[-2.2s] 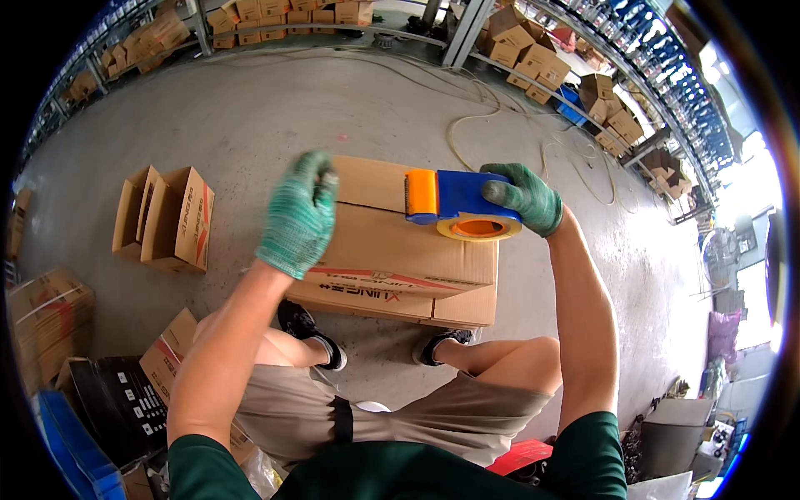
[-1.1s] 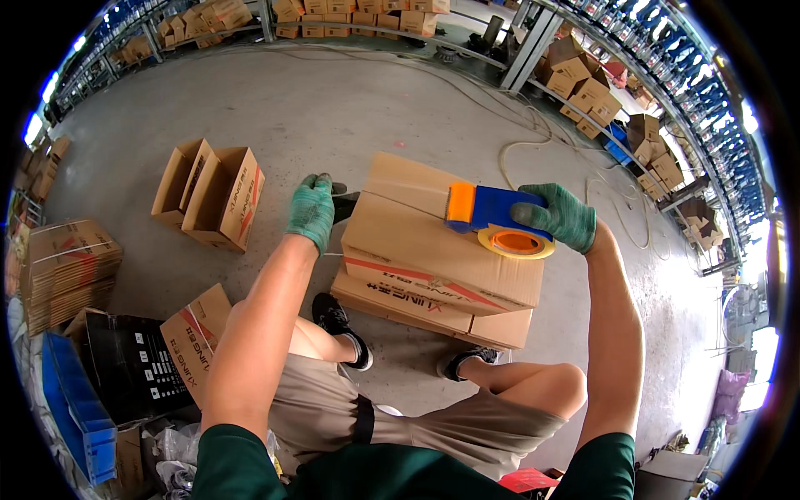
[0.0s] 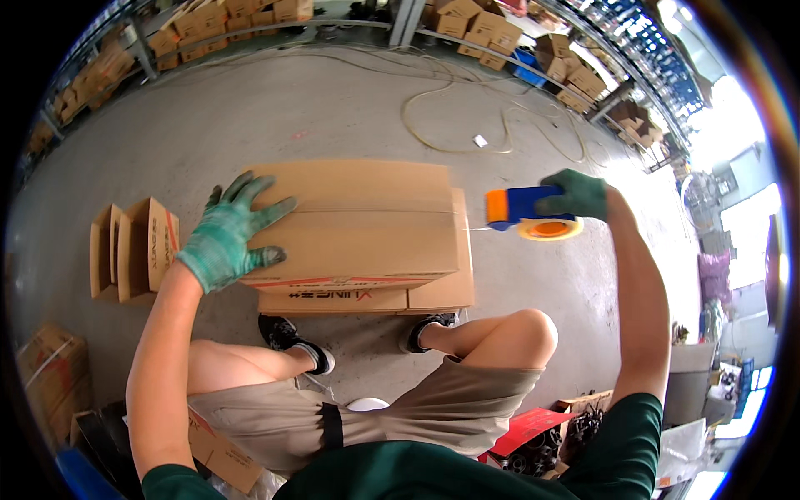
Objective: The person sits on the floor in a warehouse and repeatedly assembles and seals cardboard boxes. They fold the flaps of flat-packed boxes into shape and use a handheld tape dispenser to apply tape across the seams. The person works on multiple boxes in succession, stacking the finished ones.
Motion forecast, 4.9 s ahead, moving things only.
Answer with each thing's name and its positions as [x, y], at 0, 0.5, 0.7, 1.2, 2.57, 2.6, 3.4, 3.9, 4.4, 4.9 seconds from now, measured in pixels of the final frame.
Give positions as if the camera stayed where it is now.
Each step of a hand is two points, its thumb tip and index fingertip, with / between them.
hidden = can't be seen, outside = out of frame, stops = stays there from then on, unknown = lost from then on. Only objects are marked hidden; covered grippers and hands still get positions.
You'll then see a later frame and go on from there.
blue and orange tape dispenser: [531, 212] [484, 220] [488, 226] [494, 234] [452, 252] stops
printed cardboard box: [352, 225] [349, 218] [353, 219] [356, 222] [348, 202] [348, 190] [183, 266] [178, 265] [144, 269] [143, 266]
open printed cardboard box: [148, 249] [148, 249] [148, 249] [148, 249] [148, 249] [148, 249] [148, 249] [148, 249] [108, 267] [109, 261]
open printed cardboard box: [105, 252] [105, 252] [105, 252] [105, 252] [105, 252] [105, 252] [105, 252] [105, 252] [88, 251] [88, 248]
left hand: [279, 260]/[289, 201] [418, 259]/[439, 214] [459, 255]/[459, 225] [464, 254]/[449, 232] [237, 176]/[240, 182] [220, 170]/[233, 179] [182, 317]/[188, 315] [190, 314]/[188, 294] [146, 312]/[135, 304] [207, 388]/[200, 375]
right hand: [539, 207]/[544, 195] [494, 238]/[479, 209] [497, 251]/[485, 217] [488, 264]/[481, 230] [463, 227]/[461, 202] [467, 226]/[468, 190] [345, 251]/[325, 235] [428, 299]/[419, 292] stops

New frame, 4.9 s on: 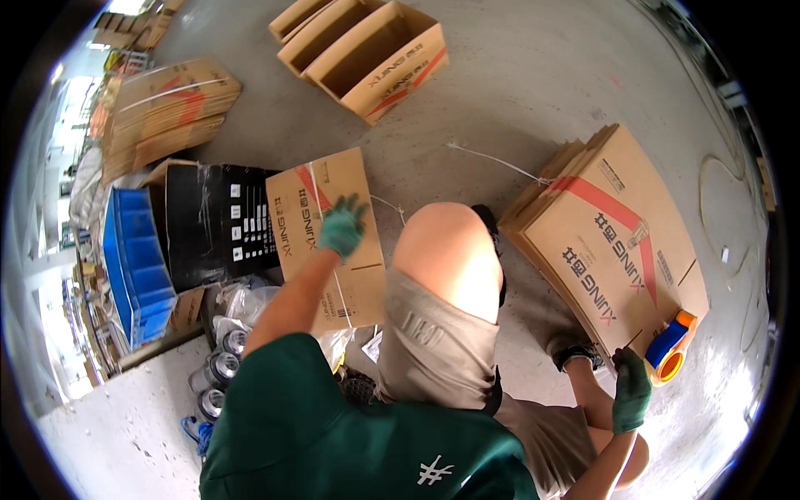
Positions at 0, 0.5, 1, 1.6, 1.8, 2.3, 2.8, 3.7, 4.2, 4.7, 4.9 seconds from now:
blue and orange tape dispenser: [670, 347] [670, 347] [670, 347] [668, 347] [672, 332] [673, 338] [672, 338] [665, 361] [675, 416] stops
printed cardboard box: [612, 247] [612, 247] [612, 247] [612, 247] [612, 247] [627, 259] [626, 257] [648, 191] [679, 240] [687, 239] [692, 231]
left hand: [357, 220]/[361, 203] [348, 272]/[342, 272] [346, 269]/[342, 265] [351, 217]/[345, 210] [328, 129]/[323, 117] [561, 177]/[557, 170] [563, 152]/[559, 164] [498, 65]/[508, 46] [514, 85]/[523, 61] [541, 112]/[550, 93] [544, 112]/[551, 87]
right hand: [624, 367]/[623, 352] [625, 365]/[623, 348] [623, 369]/[622, 351] [674, 327]/[695, 299] [664, 327]/[681, 303] [647, 343]/[659, 323] [641, 343]/[656, 322] [652, 353]/[672, 337] [722, 348]/[748, 333] [737, 344]/[748, 313] [743, 343]/[747, 315]

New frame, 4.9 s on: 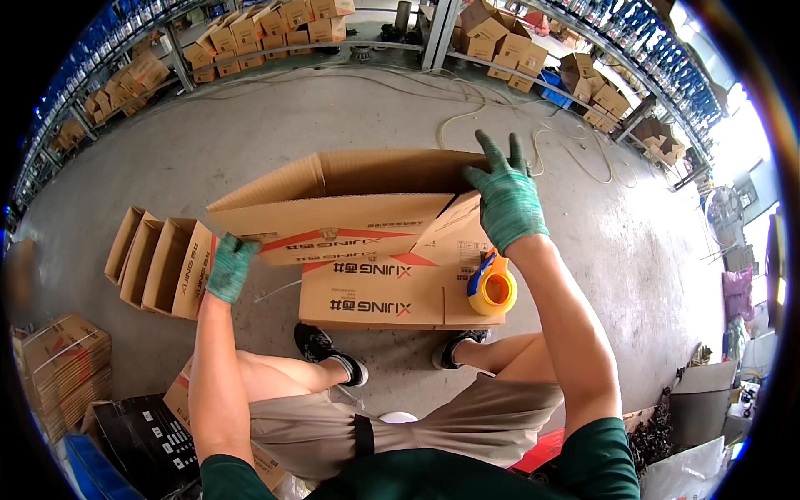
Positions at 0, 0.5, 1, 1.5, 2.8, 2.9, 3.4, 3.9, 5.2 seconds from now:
printed cardboard box: [360, 210] [369, 210] [381, 210] [383, 236] [395, 237] [395, 232] [386, 228] stops
left hand: [254, 242]/[252, 223] [277, 245]/[267, 208] [298, 211]/[279, 201] [307, 214]/[298, 194] [285, 182]/[286, 162] [281, 178]/[277, 150] [404, 437]/[460, 398] [398, 359]/[395, 315] [420, 339]/[433, 320]
right hand: [497, 191]/[474, 179] [445, 229]/[423, 209] [488, 150]/[491, 145] [460, 214]/[459, 201] [498, 268]/[510, 269] [493, 277]/[505, 278] [498, 324]/[498, 313] [492, 364]/[520, 361] [396, 377]/[393, 381]

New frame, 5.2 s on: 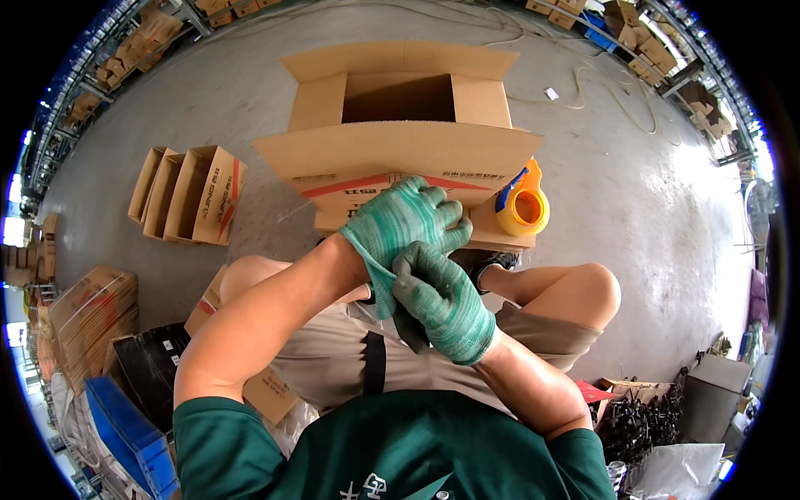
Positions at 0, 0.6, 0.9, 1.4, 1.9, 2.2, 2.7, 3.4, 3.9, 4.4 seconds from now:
left hand: [437, 247]/[452, 226] [415, 321]/[428, 300] [418, 354]/[436, 329] [414, 359]/[440, 327] [439, 329]/[464, 292] [427, 334]/[447, 295] [212, 386]/[93, 251] [309, 174]/[254, 56] [332, 122]/[299, 79] [310, 117]/[316, 94]
right hand: [400, 279]/[397, 285] [510, 256]/[498, 239] [418, 244]/[424, 224] [367, 229]/[367, 213] [346, 277]/[343, 259] [484, 396]/[462, 385] [611, 225]/[623, 150] [512, 123]/[524, 24] [492, 142]/[487, 112] [483, 131]/[481, 108]

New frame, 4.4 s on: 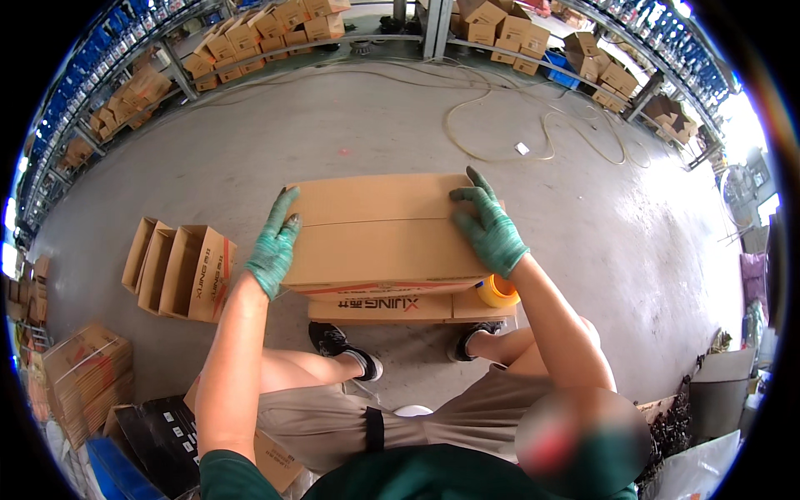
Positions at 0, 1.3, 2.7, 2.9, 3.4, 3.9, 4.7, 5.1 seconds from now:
blue and orange tape dispenser: [498, 290] [427, 212] [412, 206] [407, 208] [428, 206] [565, 221] [515, 248] [510, 240]
left hand: [296, 216]/[300, 191] [298, 217]/[302, 192] [252, 224]/[262, 224] [289, 233]/[295, 235] [334, 261]/[325, 191] [333, 274]/[337, 215] [499, 259]/[496, 235] [503, 248]/[489, 239]
right hand: [457, 219]/[453, 195] [438, 178]/[433, 177] [424, 193]/[440, 185] [423, 193]/[443, 192] [444, 189]/[460, 191] [571, 219]/[574, 204] [515, 269]/[508, 239] [494, 257]/[493, 246]

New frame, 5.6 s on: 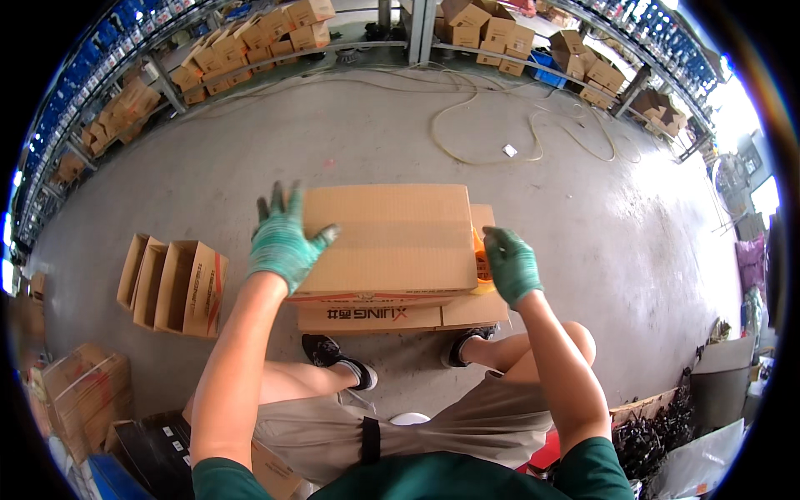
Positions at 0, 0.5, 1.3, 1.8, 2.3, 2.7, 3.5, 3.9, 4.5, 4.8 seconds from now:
blue and orange tape dispenser: [482, 265] [482, 265] [482, 265] [482, 265] [482, 265] [471, 251] [493, 242] [476, 291] stops
printed cardboard box: [190, 287] [190, 287] [190, 287] [174, 286] [152, 286] stops
printed cardboard box: [381, 244] [311, 206] [209, 310] [206, 289] [191, 278] stops
printed cardboard box: [400, 316] [400, 316] [400, 316] [400, 316] [400, 316] [400, 316] [350, 236] [339, 214] [331, 215] [346, 223]
open printed cardboard box: [150, 282] [150, 282] [150, 282] [145, 285] [130, 279] stops
open printed cardboard box: [132, 271] [132, 271] [132, 271] [128, 270] [116, 268] stops
left hand: [332, 229]/[300, 180] [202, 215]/[243, 217] [221, 347]/[217, 348] [222, 328]/[212, 317] [195, 313]/[184, 309] [276, 269]/[279, 260] [242, 253]/[244, 235] [235, 253]/[234, 236] [246, 255]/[243, 234] [273, 267]/[258, 225]
right hand: [481, 246]/[480, 234] [484, 259]/[481, 212] [417, 281]/[401, 261] [458, 321]/[446, 310] [461, 319]/[449, 310] [477, 280]/[473, 246] [472, 258]/[477, 243] [469, 251]/[473, 223] [461, 209]/[446, 194] [434, 237]/[406, 217]

